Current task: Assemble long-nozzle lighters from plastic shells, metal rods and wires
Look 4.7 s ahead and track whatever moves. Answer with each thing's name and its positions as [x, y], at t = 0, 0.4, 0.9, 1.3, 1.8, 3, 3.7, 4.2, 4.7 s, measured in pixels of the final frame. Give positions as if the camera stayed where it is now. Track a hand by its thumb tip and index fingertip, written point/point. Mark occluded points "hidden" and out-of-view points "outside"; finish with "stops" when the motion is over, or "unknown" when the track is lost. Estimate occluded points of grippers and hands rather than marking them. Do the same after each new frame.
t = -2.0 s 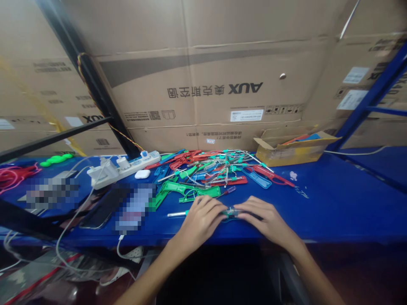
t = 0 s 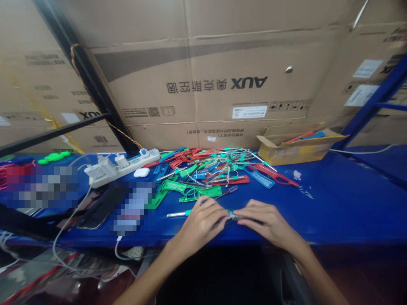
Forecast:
left hand: [227, 218]/[229, 218] [227, 219]/[230, 218] [229, 221]/[233, 222] [226, 219]/[227, 206] [231, 229]/[225, 209] [225, 223]/[222, 210] [224, 225]/[224, 211] [223, 222]/[224, 208] [216, 212]/[218, 214]
right hand: [240, 222]/[231, 214] [242, 222]/[231, 214] [242, 230]/[231, 219] [245, 223]/[236, 214] [241, 219]/[234, 213] [243, 219]/[235, 214] [243, 221]/[236, 214] [236, 230]/[227, 213] [239, 224]/[227, 214]

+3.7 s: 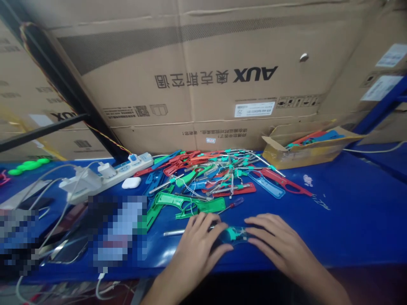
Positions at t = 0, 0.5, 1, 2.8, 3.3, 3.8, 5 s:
left hand: [230, 247]/[230, 229] [228, 244]/[230, 226] [220, 232]/[222, 234] unknown
right hand: [251, 242]/[243, 232] [245, 253]/[233, 231] [248, 245]/[233, 234] [249, 243]/[236, 230] stops

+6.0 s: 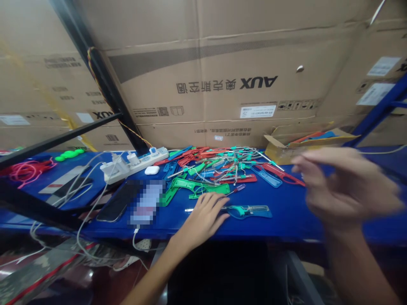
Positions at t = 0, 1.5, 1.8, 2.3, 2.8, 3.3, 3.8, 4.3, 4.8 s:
blue plastic shell half: [268, 177] [247, 209] [247, 210] [247, 210] [247, 211] [247, 213] [245, 211] [243, 213] [242, 208]
left hand: [229, 216]/[231, 201] [224, 209]/[226, 206] [224, 211]/[226, 205] [225, 210]/[226, 207] [225, 211]/[226, 208] [226, 212]/[226, 211] [225, 209]/[226, 206] [223, 210]/[230, 206] [225, 207]/[226, 196]
right hand: [290, 158]/[287, 152] [257, 213]/[251, 203] [255, 215]/[249, 205] [255, 215]/[249, 206] [255, 216]/[249, 208] [255, 218]/[249, 208] [258, 213]/[248, 203] [253, 214]/[243, 207] [252, 207]/[243, 204]

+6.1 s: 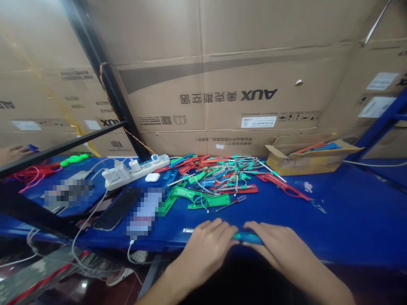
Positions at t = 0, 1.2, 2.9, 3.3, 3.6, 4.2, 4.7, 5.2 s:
blue long-nozzle lighter body: [239, 236] [231, 229] stops
left hand: [234, 240]/[236, 233] [236, 240]/[238, 222] stops
right hand: [249, 243]/[246, 228] [247, 240]/[239, 223] unknown

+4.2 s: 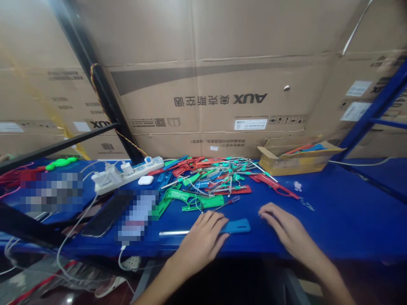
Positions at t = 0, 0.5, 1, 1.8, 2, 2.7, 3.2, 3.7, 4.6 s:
small purple-handled screwdriver: [231, 201] [231, 201] [231, 201] [231, 201] [231, 201] [231, 201] [244, 205] [271, 211] [264, 207]
right hand: [265, 211]/[260, 215] [250, 218]/[246, 221] [254, 217]/[249, 223] [251, 220]/[246, 226] [250, 222]/[245, 226] [245, 208]/[238, 204] [249, 205]/[246, 203] [267, 210]/[275, 200] [259, 208]/[266, 195]

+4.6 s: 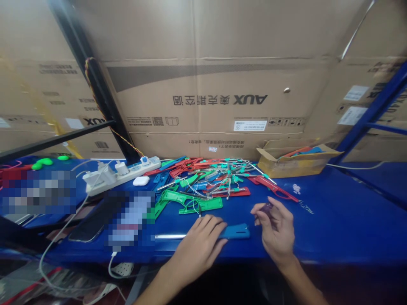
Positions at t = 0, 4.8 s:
blue long-nozzle lighter body: [224, 232] [212, 235]
small purple-handled screwdriver: [264, 211] [254, 205]
left hand: [226, 241]/[229, 227] [234, 257]/[232, 241]
right hand: [259, 212]/[266, 198] [253, 209]/[254, 191]

